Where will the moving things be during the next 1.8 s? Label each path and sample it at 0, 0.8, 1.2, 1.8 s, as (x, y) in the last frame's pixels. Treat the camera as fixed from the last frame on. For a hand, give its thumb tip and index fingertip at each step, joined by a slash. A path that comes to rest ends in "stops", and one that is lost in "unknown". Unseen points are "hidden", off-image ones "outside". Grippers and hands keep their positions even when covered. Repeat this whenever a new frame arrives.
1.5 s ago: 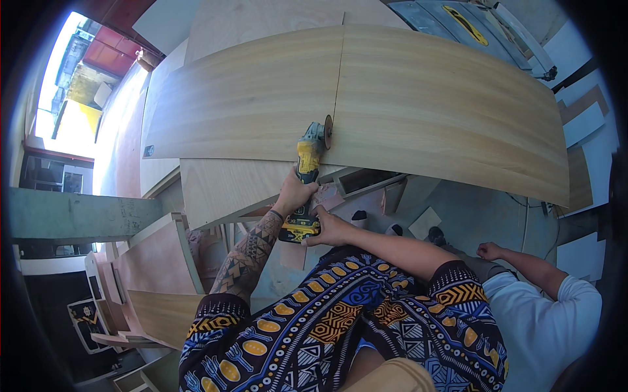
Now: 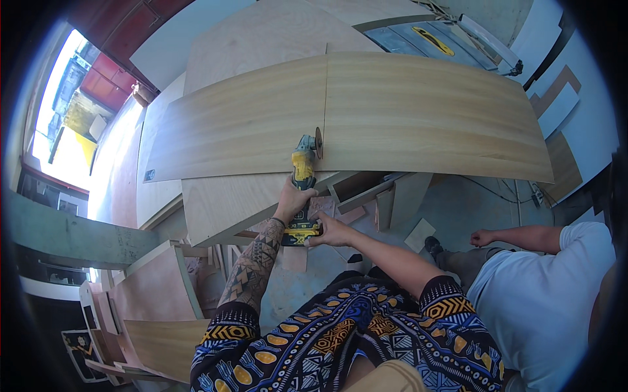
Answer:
yellow cordless angle grinder: (303, 183) (190, 192) (191, 188) (209, 183)
left hand: (314, 190)/(300, 179) (201, 183)/(186, 190) (203, 176)/(190, 185) (226, 176)/(209, 187)
right hand: (307, 245)/(311, 221) (409, 272)/(414, 275) (401, 284)/(404, 288) (418, 304)/(418, 307)

